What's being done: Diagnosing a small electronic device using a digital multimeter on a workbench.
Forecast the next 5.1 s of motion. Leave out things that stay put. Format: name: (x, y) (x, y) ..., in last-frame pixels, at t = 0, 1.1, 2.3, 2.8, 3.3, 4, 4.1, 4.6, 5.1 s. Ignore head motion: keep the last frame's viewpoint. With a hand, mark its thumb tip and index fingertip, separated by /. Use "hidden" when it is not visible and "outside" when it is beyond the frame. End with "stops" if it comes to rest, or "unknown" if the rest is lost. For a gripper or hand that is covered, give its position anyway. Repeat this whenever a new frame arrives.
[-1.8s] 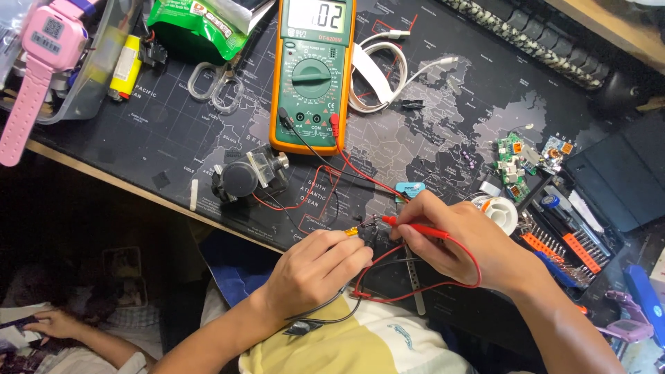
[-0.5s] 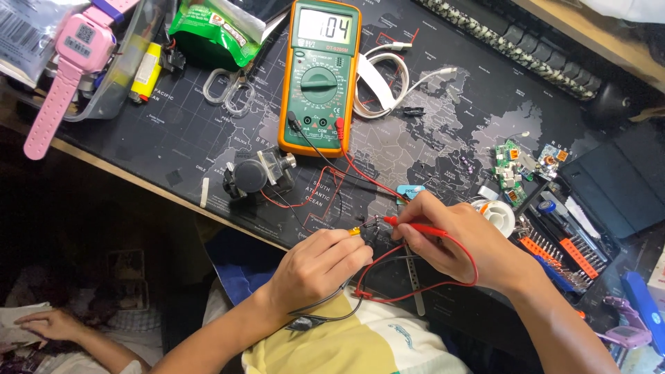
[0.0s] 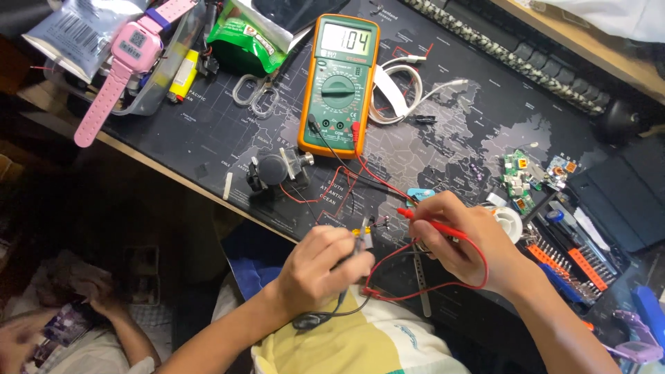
red multimeter probe: (432, 223) (442, 210) (435, 249) (434, 250) (425, 250) (446, 275) (443, 266) (427, 242) (429, 256)
black multimeter probe: (351, 262) (341, 254) (364, 263) (372, 250) (368, 251) (360, 253) (360, 256) (370, 251) (368, 261)
small silver lithium battery: (363, 238) hidden (358, 227) (365, 217) (364, 218) (356, 219) (358, 220) (362, 214) (365, 218)
left hand: (368, 273)/(370, 258) (360, 235)/(363, 238) (370, 277)/(360, 268) (371, 278)/(344, 269) (366, 277)/(348, 269) (363, 263)/(341, 269) (362, 263)/(340, 269) (366, 256)/(372, 259) (372, 249)/(374, 250)
right hand: (422, 226)/(420, 219) (424, 209)/(417, 204) (420, 253)/(422, 256) (420, 246)/(417, 250) (412, 244)/(415, 254) (430, 264)/(446, 282) (431, 255)/(442, 275) (410, 242)/(406, 244) (409, 257)/(412, 255)

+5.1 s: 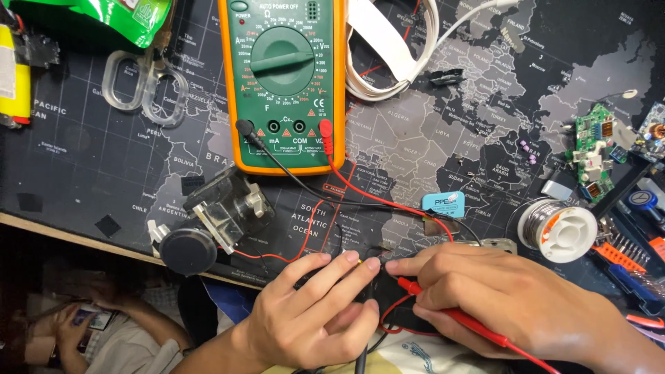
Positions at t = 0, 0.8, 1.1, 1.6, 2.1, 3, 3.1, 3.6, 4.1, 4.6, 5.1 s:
red multimeter probe: (454, 314) (439, 302) (439, 301) (438, 303) (438, 299) (439, 302) (437, 301) (431, 294) (431, 293) (430, 296) (432, 299)
black multimeter probe: (366, 332) (366, 329) (367, 329) (368, 329) (369, 331) (368, 341) (366, 347) (365, 356) (365, 349) (365, 349) (363, 358)
left hand: (369, 312)/(372, 308) (369, 308)/(374, 308) (368, 310)/(378, 307) (370, 312)/(379, 308) (372, 313)/(380, 306) (366, 324)/(379, 309) (364, 326)/(379, 310) (355, 330)/(372, 321) (350, 323)/(372, 321) stops
right hand: (425, 316)/(428, 310) (414, 308)/(415, 304) (414, 307)/(417, 303) (413, 306)/(420, 302) (414, 307)/(420, 302) (411, 310)/(421, 302) (412, 310)/(421, 304) (407, 301)/(417, 301) stops

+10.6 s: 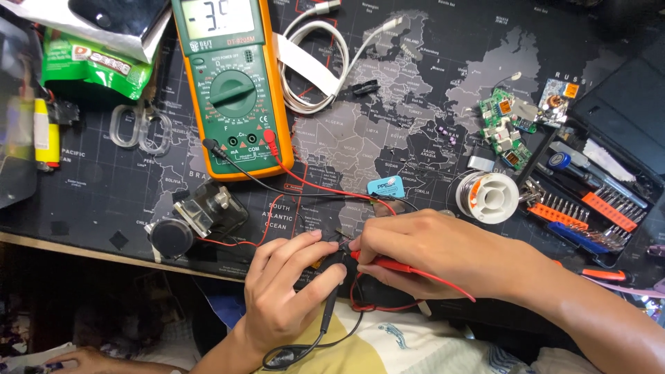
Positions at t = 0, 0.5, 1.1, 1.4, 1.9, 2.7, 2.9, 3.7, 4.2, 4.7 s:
red multimeter probe: (383, 262) (384, 261) (384, 261) (384, 262) (391, 263) (560, 270) (568, 283) (501, 250) (470, 245) (461, 244)
black multimeter probe: (331, 299) (330, 299) (332, 300) (332, 300) (328, 308) (400, 343) (389, 352) (424, 315) (427, 285) (427, 281)
opened smartwatch casing with gray strap: hidden hidden hidden hidden hidden (430, 233) (430, 233) (430, 233) (419, 228) (417, 227)
left hand: (322, 272)/(341, 270) (321, 271)/(340, 270) (318, 273)/(342, 269) (317, 272)/(342, 270) (321, 278)/(342, 276) (386, 340)/(391, 350) (381, 308)/(402, 313) (427, 286)/(426, 287) (428, 265)/(424, 260) (428, 261)/(423, 258)
right hand: (366, 268)/(371, 263) (366, 269)/(371, 263) (366, 269)/(369, 262) (366, 270)/(371, 263) (375, 274)/(377, 270) (533, 264)/(528, 259) (556, 279)/(537, 277) (470, 243)/(464, 240) (443, 241)/(448, 243) (438, 240)/(448, 244)

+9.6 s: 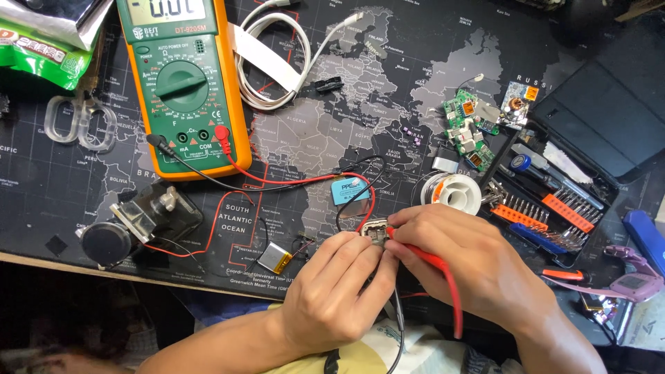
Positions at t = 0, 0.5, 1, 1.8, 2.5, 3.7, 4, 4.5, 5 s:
red multimeter probe: (418, 250) (631, 221) outside outside (635, 140) stops
black multimeter probe: (396, 292) (259, 331) (275, 218) (301, 30) stops
opened smartwatch casing with gray strap: (378, 233) (390, 241) (390, 241) (390, 241) (390, 241) (390, 241) (390, 241) (390, 241) (399, 246)
left hand: (386, 262)/(391, 255) (301, 286)/(313, 255) outside/(194, 8) (426, 337)/(369, 331) outside outside outside (267, 264)/(267, 240) (402, 291)/(370, 228)
right hand: (392, 249)/(402, 246) (641, 228)/(598, 206) outside outside unknown

